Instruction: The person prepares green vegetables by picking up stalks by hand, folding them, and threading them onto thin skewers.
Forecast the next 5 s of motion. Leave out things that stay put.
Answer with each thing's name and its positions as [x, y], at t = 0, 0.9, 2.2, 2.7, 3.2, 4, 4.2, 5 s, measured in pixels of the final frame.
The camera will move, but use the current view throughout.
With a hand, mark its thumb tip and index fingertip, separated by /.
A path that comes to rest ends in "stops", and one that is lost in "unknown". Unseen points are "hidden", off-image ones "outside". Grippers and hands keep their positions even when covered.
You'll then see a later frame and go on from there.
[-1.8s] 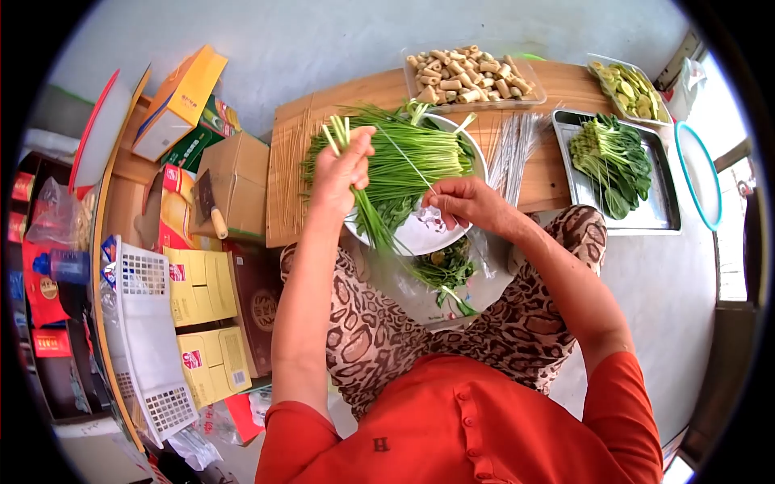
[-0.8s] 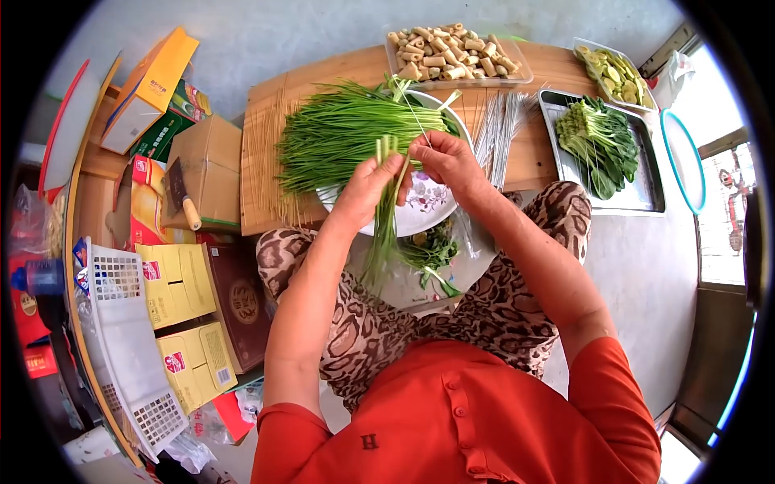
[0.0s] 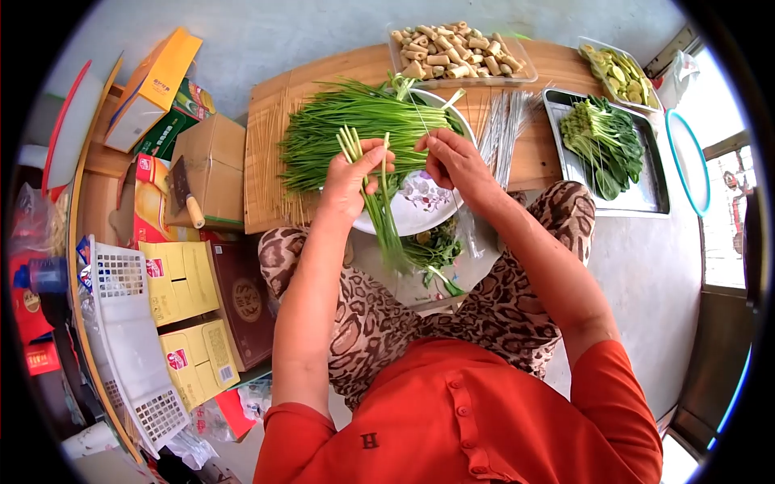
handful of green chive stalks: [375, 203] [360, 198] [372, 215] [378, 211] [369, 207] [361, 199] [359, 198] [355, 209]
thin metal skewer: [424, 126] [405, 182] [406, 153] [415, 147] [412, 161] [408, 182] stops
left hand: [382, 149]/[384, 147] [353, 139]/[358, 137] [410, 164]/[403, 164] [388, 155]/[398, 156] [371, 147]/[373, 142] [356, 141]/[365, 138] [355, 143]/[363, 139] [365, 155]/[371, 154]
right hand: [430, 139]/[421, 153] [413, 175]/[395, 178] [410, 155]/[409, 158] [414, 148]/[417, 152] [422, 148]/[412, 163] [414, 174]/[407, 187] [415, 175]/[408, 188] [414, 179]/[408, 193]

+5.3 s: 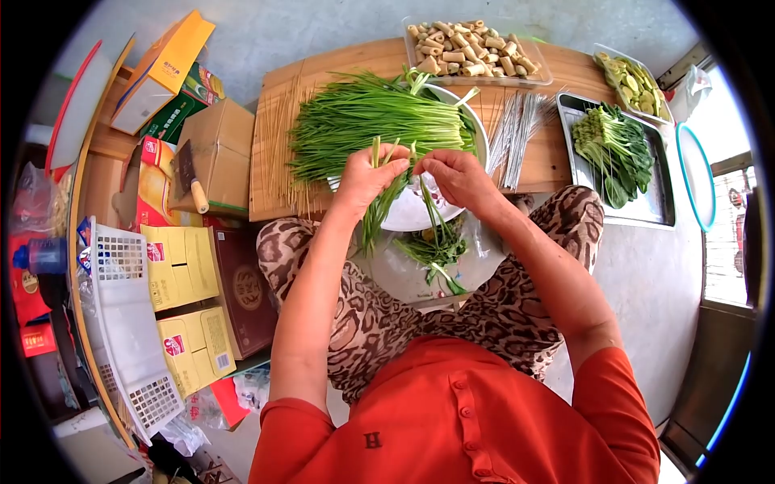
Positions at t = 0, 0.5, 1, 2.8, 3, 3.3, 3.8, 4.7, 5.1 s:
handful of green chive stalks: [377, 208] [382, 210] [386, 208] hidden hidden [367, 201] [363, 201] [360, 204] [372, 208]
thin metal skewer: [420, 172] [422, 155] [420, 156] [412, 180] [413, 179] [413, 179] [413, 181] [413, 184] [412, 177]
right hand: [424, 165]/[420, 176] [423, 150]/[424, 155] [426, 151]/[423, 160] [420, 174]/[412, 186] [421, 174]/[412, 186] [420, 175]/[413, 187] [419, 175]/[413, 188] [420, 179]/[414, 193] [417, 174]/[414, 183]

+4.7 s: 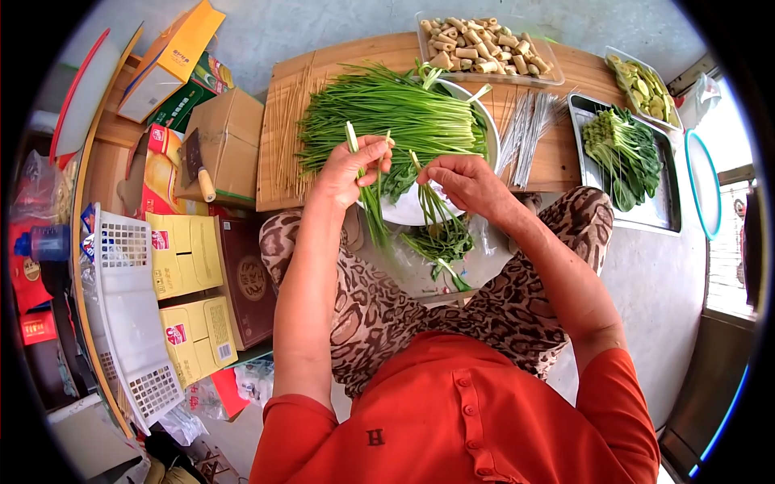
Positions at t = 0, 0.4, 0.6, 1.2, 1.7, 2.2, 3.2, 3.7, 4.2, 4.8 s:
handful of green chive stalks: [369, 196] [381, 201] [347, 201] [309, 210] [282, 173] [380, 218] [388, 212] [339, 204] [329, 206] [354, 196]
thin metal skewer: [424, 178] [422, 171] [424, 172] [446, 141] [537, 48] [406, 99] [424, 152] [472, 125] [407, 138] [412, 186]
left hand: [383, 143]/[388, 143] [412, 156]/[415, 156] [352, 134]/[364, 137] [259, 157]/[260, 148] [229, 103]/[236, 88] [420, 161]/[425, 177] [411, 164]/[426, 161] [317, 139]/[332, 132] [309, 143]/[322, 136] [353, 138]/[367, 134]
right hand: [430, 173]/[424, 187] [428, 168]/[424, 177] [433, 159]/[427, 174] [459, 133]/[446, 146] [551, 50]/[533, 53] [424, 134]/[415, 131] [427, 152]/[429, 155] [482, 144]/[471, 149] [443, 179]/[436, 195] [425, 188]/[415, 194]

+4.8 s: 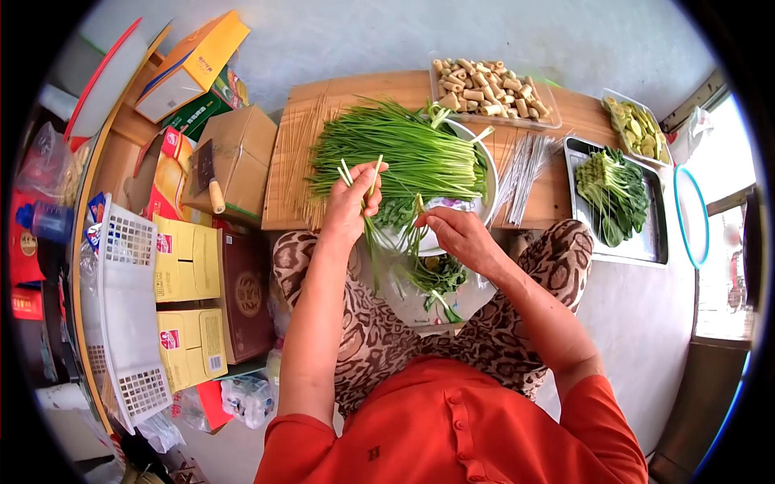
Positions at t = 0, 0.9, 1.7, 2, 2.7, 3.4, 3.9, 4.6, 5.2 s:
handful of green chive stalks: [367, 223] [368, 222] [368, 224] [367, 226] [365, 229] [370, 239] [366, 231] [362, 233] [359, 240]

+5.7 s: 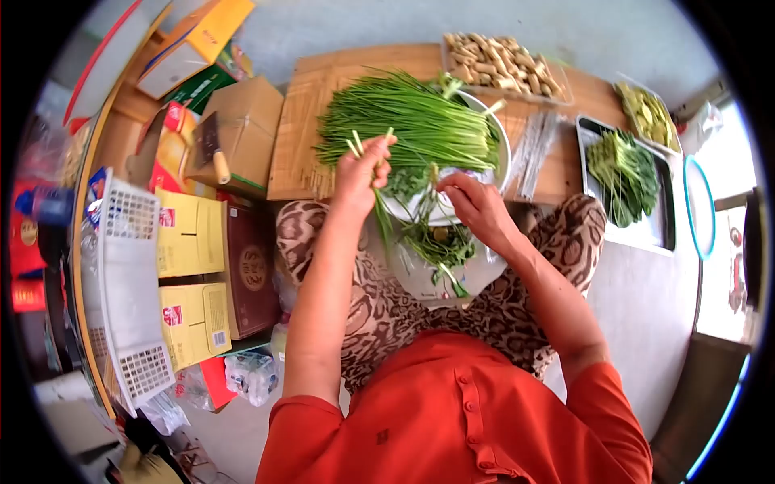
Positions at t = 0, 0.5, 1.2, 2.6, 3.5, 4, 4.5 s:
handful of green chive stalks: [377, 198] [385, 193] [381, 193] [381, 197] [421, 190] [400, 203] [386, 194]
thin metal skewer: [438, 189] [443, 191] [440, 192] [443, 195] [449, 171] [452, 169] [442, 195]
left hand: [383, 143]/[390, 142] [391, 139]/[400, 140] [389, 142]/[398, 142] [394, 146]/[401, 147] [439, 178]/[435, 181] [425, 164]/[426, 164] [389, 144]/[398, 141]
right hand: [451, 190]/[446, 188] [454, 193]/[446, 189] [452, 194]/[445, 192] [454, 194]/[446, 194] [448, 175]/[447, 174] [457, 166]/[449, 173] [449, 192]/[441, 196]

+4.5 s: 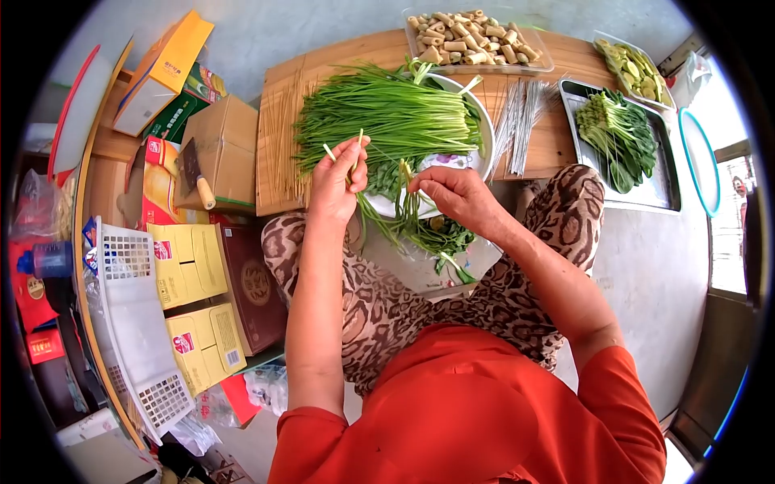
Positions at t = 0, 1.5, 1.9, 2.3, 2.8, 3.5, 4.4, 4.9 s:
handful of green chive stalks: [361, 197] [360, 200] [358, 201] [358, 201] [370, 211] [394, 189] [356, 193] [356, 197]
thin metal skewer: [418, 190] [416, 192] [417, 193] [418, 193] [415, 190] [423, 170] [414, 193] [413, 193]
left hand: [355, 145]/[365, 140] [353, 146]/[367, 144] [354, 148]/[366, 145] [357, 150]/[367, 146] [383, 162]/[392, 166] [412, 175]/[401, 148] [350, 144]/[358, 141] [352, 145]/[360, 141]
right hand: [424, 186]/[417, 191] [423, 187]/[417, 193] [422, 187]/[415, 191] [423, 188]/[418, 192] [421, 184]/[416, 190] [422, 166]/[426, 170] [418, 187]/[411, 196] [418, 184]/[408, 193]

